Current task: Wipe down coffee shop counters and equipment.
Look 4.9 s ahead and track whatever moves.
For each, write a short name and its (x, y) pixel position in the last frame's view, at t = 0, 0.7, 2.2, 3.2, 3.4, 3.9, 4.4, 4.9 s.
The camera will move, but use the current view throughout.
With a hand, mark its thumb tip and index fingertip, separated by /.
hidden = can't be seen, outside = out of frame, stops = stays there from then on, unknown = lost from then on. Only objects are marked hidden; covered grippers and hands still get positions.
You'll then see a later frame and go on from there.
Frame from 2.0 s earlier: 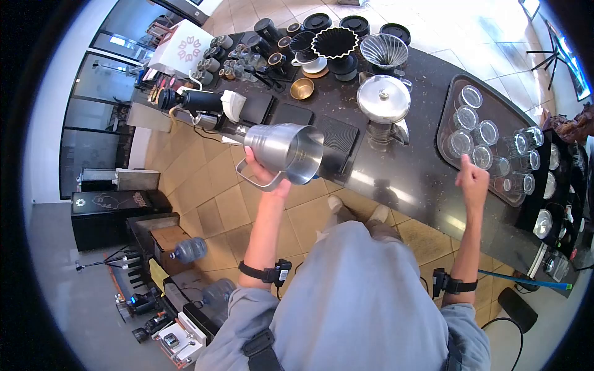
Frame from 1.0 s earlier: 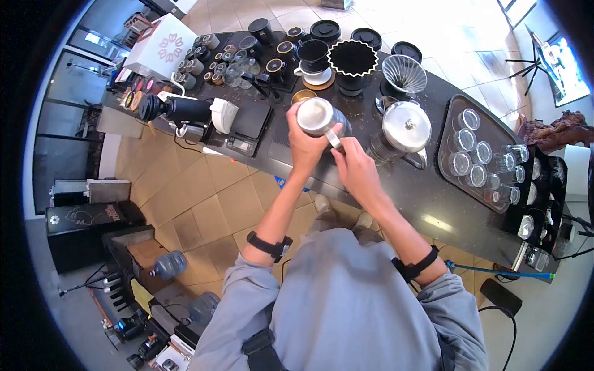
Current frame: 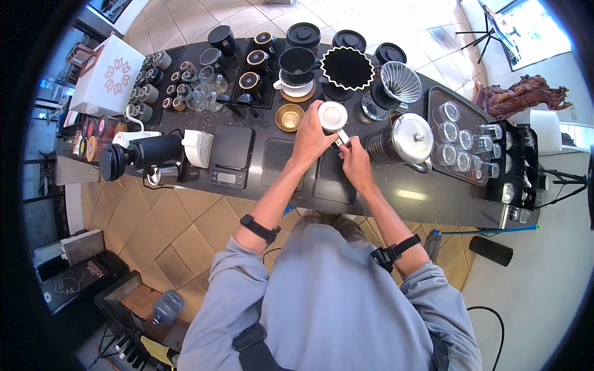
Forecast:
left hand: (338, 133)/(321, 102) (337, 129)/(318, 101) (310, 213)/(324, 205) (433, 182)/(426, 183) (431, 166)/(425, 167) (429, 157)/(425, 159) (425, 159)/(423, 161) (414, 157)/(412, 159)
right hand: (344, 147)/(348, 148) (345, 140)/(348, 142) (330, 221)/(321, 214) (454, 213)/(448, 218) (465, 211)/(467, 204) (480, 182)/(480, 183) (479, 183)/(479, 183) (472, 180)/(474, 181)

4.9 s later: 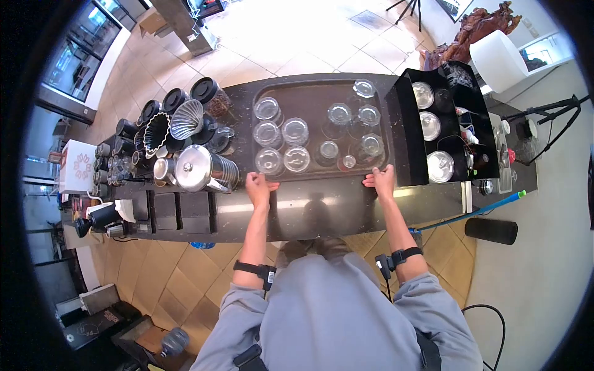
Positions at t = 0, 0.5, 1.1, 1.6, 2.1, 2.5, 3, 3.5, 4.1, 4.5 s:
brown serving tray: (320, 129) (305, 126) (304, 123) (306, 125) (305, 123) (306, 126) (305, 128) (307, 126) (305, 125) (299, 122)
left hand: (261, 172)/(261, 175) (255, 173)/(252, 171) (262, 178)/(244, 172) (261, 174)/(243, 170) stops
right hand: (375, 167)/(381, 168) (362, 162)/(368, 166) (359, 158)/(366, 161) (369, 161)/(370, 165) (367, 153)/(369, 159) (368, 155)/(367, 163) (402, 160)/(402, 165) (405, 160)/(404, 164) (411, 161)/(409, 162) (370, 160)/(379, 141)

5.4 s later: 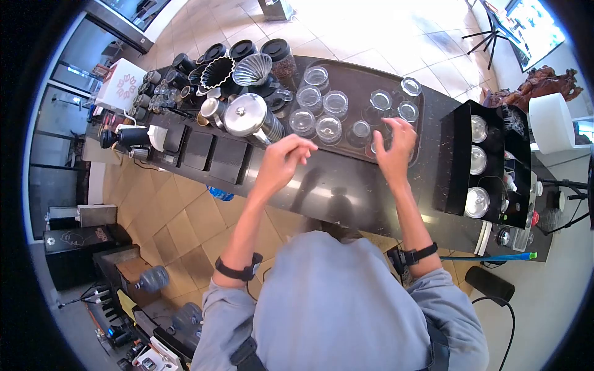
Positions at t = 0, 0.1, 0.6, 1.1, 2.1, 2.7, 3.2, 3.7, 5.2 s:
short ribbed glass: (316, 79) (316, 79) (315, 78) (317, 78) (320, 63) stops
short ribbed glass: (309, 99) (309, 99) (309, 99) (309, 99) (309, 99) (310, 86) stops
short ribbed glass: (335, 105) (335, 105) (335, 105) (335, 105) (335, 105) (335, 105) (335, 105) (332, 106) (344, 70)
left hand: (306, 153)/(313, 149) (314, 140)/(319, 135) (329, 148)/(324, 123) (328, 149)/(324, 129) (327, 152)/(323, 131) (326, 153)/(324, 131) (320, 157)/(323, 128) (318, 147)/(322, 129) (312, 144)/(314, 133)
right hand: (379, 135)/(387, 121) (352, 121)/(353, 111) (311, 85)/(309, 63) (319, 86)/(306, 67) (298, 83)/(303, 67) (302, 90)/(318, 73) (302, 85)/(313, 69) (324, 112)/(335, 90) (326, 141)/(320, 112)

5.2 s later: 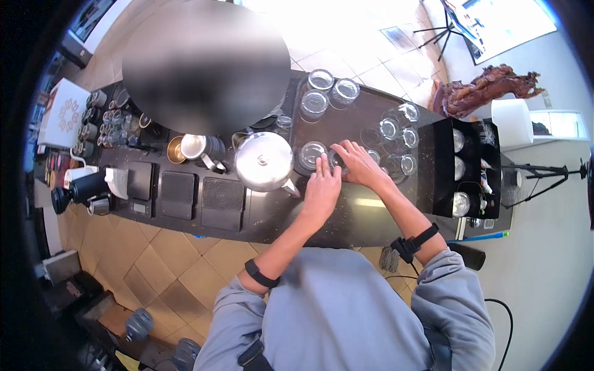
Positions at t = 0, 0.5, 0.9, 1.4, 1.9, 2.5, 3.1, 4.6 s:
short ribbed glass: (338, 160) (341, 115) stops
short ribbed glass: (312, 156) (312, 156) (312, 156) (312, 156) (315, 154) (310, 133) (298, 125) (313, 129)
tiny shot glass: hidden hidden hidden (390, 174) hidden hidden hidden (363, 168)
left hand: (331, 181)/(332, 169) (329, 185)/(331, 174) (330, 186)/(332, 173) (335, 177)/(335, 169) (326, 163)/(321, 138) (324, 140)/(311, 116) (314, 135)/(292, 112) (336, 159)/(322, 133)
right hand: (341, 174)/(334, 144) (340, 125)/(348, 100) (338, 123)/(347, 100) (337, 127)/(350, 100) (370, 162)/(369, 152) (374, 172)/(371, 155) (351, 161)/(348, 141) (362, 174)/(365, 163)

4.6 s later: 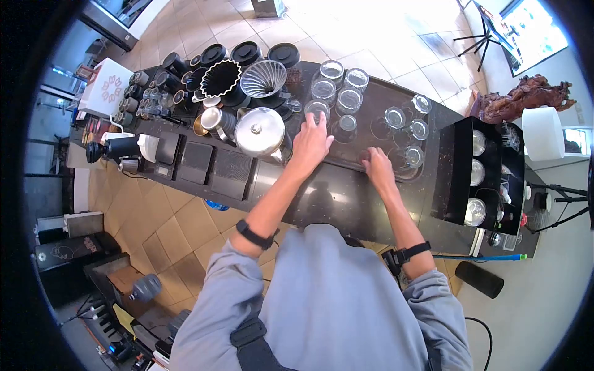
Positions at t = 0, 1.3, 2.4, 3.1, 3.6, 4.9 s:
tiny shot glass: (368, 156) (318, 140) stops
tall faceted glass: (390, 122) (390, 118) (383, 88) stops
tall faceted glass: (417, 107) (417, 107) (406, 99) stops
tall faceted glass: (414, 132) (414, 132) (414, 132) (414, 132) (392, 121) (379, 115)
tall faceted glass: (408, 159) (408, 159) (408, 159) (408, 159) (408, 159) (403, 122)
left hand: (333, 140)/(320, 114) (351, 156)/(354, 139) (345, 152)/(350, 129) stops
right hand: (365, 162)/(370, 151) (390, 134)/(390, 107) (393, 101)/(402, 76) (402, 100)/(420, 89) (386, 127)/(405, 120) (395, 124)/(418, 115)

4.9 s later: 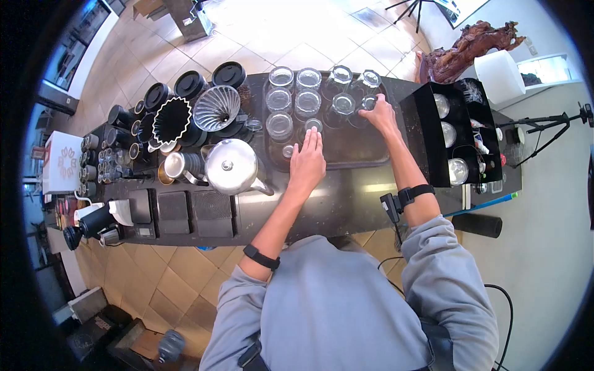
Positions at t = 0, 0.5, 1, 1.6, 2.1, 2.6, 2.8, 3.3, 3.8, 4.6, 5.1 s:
right hand: (359, 113)/(378, 98) (367, 130)/(376, 109) (310, 240)/(308, 242) (284, 296)/(289, 293) (276, 295)/(279, 293) (240, 293)/(243, 289) (220, 321)/(222, 318) outside outside outside outside

